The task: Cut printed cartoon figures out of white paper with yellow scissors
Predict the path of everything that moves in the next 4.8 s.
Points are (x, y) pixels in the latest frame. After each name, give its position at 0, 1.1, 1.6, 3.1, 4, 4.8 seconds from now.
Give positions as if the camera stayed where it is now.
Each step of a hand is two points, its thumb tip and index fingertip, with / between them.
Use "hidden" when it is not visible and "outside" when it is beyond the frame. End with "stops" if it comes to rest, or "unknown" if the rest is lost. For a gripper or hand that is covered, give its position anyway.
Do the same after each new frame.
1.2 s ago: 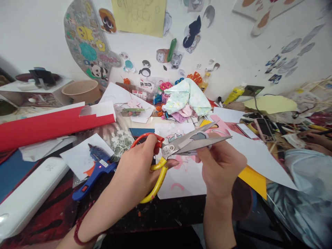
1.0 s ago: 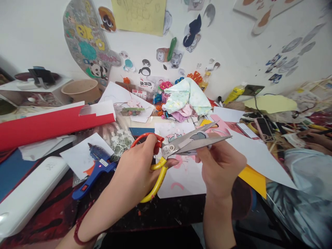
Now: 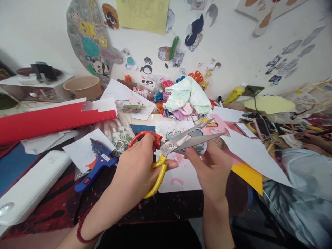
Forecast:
scissors with yellow and red handles: (169, 147) (168, 149) (168, 150) (170, 158) (169, 154) (148, 135)
green-haired cartoon figure paper cutout: (194, 141) (194, 145) (195, 146) (206, 148) (205, 145) (209, 135)
left hand: (168, 157)/(156, 149) (175, 164)/(155, 148) (179, 165)/(154, 150) (175, 175)/(153, 155) (172, 169)/(153, 152) (158, 145)/(146, 142)
right hand: (188, 147)/(188, 148) (195, 148)/(194, 146) (196, 151)/(196, 149) (211, 149)/(220, 150) (216, 144)/(234, 126) (216, 136)/(235, 121)

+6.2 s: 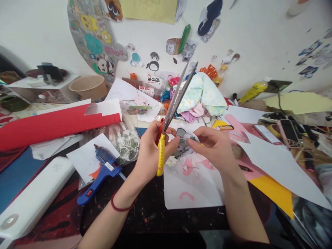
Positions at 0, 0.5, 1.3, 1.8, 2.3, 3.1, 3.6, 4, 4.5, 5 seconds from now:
scissors with yellow and red handles: (166, 124) (169, 125) (168, 126) (162, 121) (161, 122) (183, 145) (174, 137) (152, 127) (147, 128) (157, 127)
green-haired cartoon figure paper cutout: (184, 142) (185, 143) (185, 133) (184, 136) (183, 135) (194, 127) (194, 135) (188, 136) (186, 135) (211, 122)
left hand: (182, 139)/(170, 135) (181, 141)/(171, 137) (180, 140)/(167, 135) (177, 136)/(162, 134) (177, 135)/(162, 135) (180, 150)/(168, 142) (182, 145)/(171, 146) (178, 139)/(166, 139) (171, 139)/(159, 138) (170, 138)/(156, 132)
right hand: (187, 141)/(192, 143) (188, 142)/(193, 145) (192, 137)/(198, 140) (192, 139)/(192, 140) (192, 141)/(193, 139) (205, 137)/(205, 136) (205, 141)/(205, 142) (199, 153)/(192, 159) (204, 144)/(213, 135) (201, 138)/(203, 140)

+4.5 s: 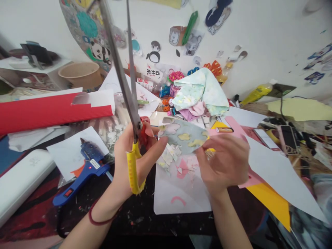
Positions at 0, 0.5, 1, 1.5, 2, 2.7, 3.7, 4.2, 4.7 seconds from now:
scissors with yellow and red handles: (136, 124) (150, 124) (161, 134) (173, 142) (174, 144) (175, 145) (178, 145) stops
green-haired cartoon figure paper cutout: (183, 136) (212, 122) (232, 120) (196, 129) (195, 132) (199, 130) (209, 124) (207, 125) (217, 129)
left hand: (164, 139)/(151, 138) (164, 138)/(149, 129) (166, 147)/(152, 136) (172, 153)/(161, 140) (174, 154)/(161, 142) (173, 154)/(162, 146) (178, 154)/(168, 147) (177, 153)/(164, 146) (179, 151)/(166, 146)
right hand: (202, 148)/(214, 138) (200, 140)/(202, 142) (216, 134)/(215, 140) (195, 144)/(195, 142) (194, 145)/(195, 144) (194, 145)/(195, 145) (196, 144)/(198, 148) (202, 142)/(202, 144) (194, 145)/(199, 144)

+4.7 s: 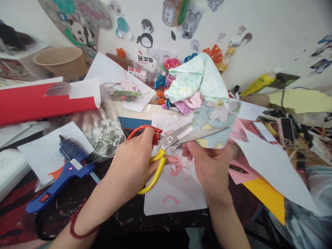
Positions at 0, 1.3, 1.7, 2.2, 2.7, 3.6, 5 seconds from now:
scissors with yellow and red handles: (170, 140) (150, 130) (143, 110) (101, 93) (91, 100) (114, 99) (154, 211)
green-haired cartoon figure paper cutout: (214, 123) (224, 116) (222, 127) (203, 124) (194, 129) (175, 135) hidden
left hand: (170, 149)/(155, 143) (155, 143)/(142, 134) (158, 126)/(140, 122) (182, 113)/(139, 114) (178, 120)/(130, 123) (167, 131)/(133, 125) (162, 241)/(134, 214)
right hand: (187, 142)/(192, 141) (202, 134)/(202, 140) (220, 140)/(212, 155) (213, 148)/(186, 164) (206, 158)/(199, 170) (194, 151)/(182, 153) unknown

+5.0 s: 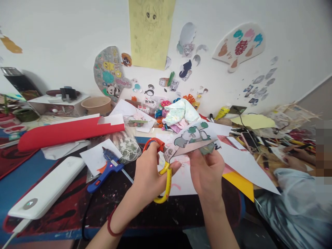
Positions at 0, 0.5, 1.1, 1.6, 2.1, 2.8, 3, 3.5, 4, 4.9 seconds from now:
scissors with yellow and red handles: (170, 152) (172, 156) (171, 154) (171, 154) (173, 156) (175, 157) (175, 157) (175, 154) (175, 153) (175, 151)
green-haired cartoon figure paper cutout: (197, 138) (205, 139) (204, 137) (202, 138) (205, 140) (208, 141) (208, 140) (209, 138) (207, 137) (206, 136)
left hand: (173, 161)/(163, 155) (178, 166)/(164, 156) (182, 164)/(161, 155) (181, 164)/(161, 155) (182, 166)/(163, 156) (181, 166)/(164, 155) (180, 166)/(164, 156) (179, 165)/(163, 155) (183, 163)/(164, 156) (182, 160)/(164, 155)
right hand: (193, 148)/(194, 138) (201, 146)/(206, 136) (200, 147)/(204, 135) (199, 147)/(201, 138) (203, 150)/(207, 141) (204, 152)/(212, 141) (205, 151)/(212, 141) (205, 148)/(209, 141) (203, 147)/(212, 136) (202, 145)/(208, 138)

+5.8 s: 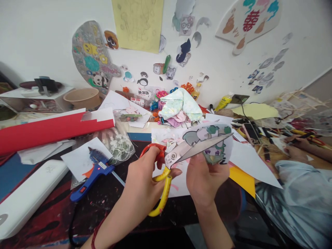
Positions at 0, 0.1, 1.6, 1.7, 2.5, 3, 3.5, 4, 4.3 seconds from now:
scissors with yellow and red handles: (173, 157) (173, 158) (170, 150) (170, 149) (170, 154) (171, 156) (172, 156) (172, 156) (173, 158)
green-haired cartoon figure paper cutout: (211, 142) (211, 142) (204, 138) (204, 137) (200, 142) (199, 146) (199, 146) (199, 146) (201, 149)
left hand: (177, 166)/(164, 163) (177, 166)/(163, 164) (172, 157)/(160, 158) (172, 157)/(161, 158) (169, 162)/(158, 161) (171, 169)/(158, 158) (172, 166)/(161, 157) (168, 171)/(163, 157) (170, 171)/(162, 159)
right hand: (193, 151)/(199, 146) (192, 152)/(200, 146) (185, 146)/(192, 139) (184, 146)/(191, 140) (192, 146)/(193, 142) (190, 150)/(198, 165) (188, 149)/(189, 157) (189, 149)/(190, 154) (190, 151)/(193, 162)

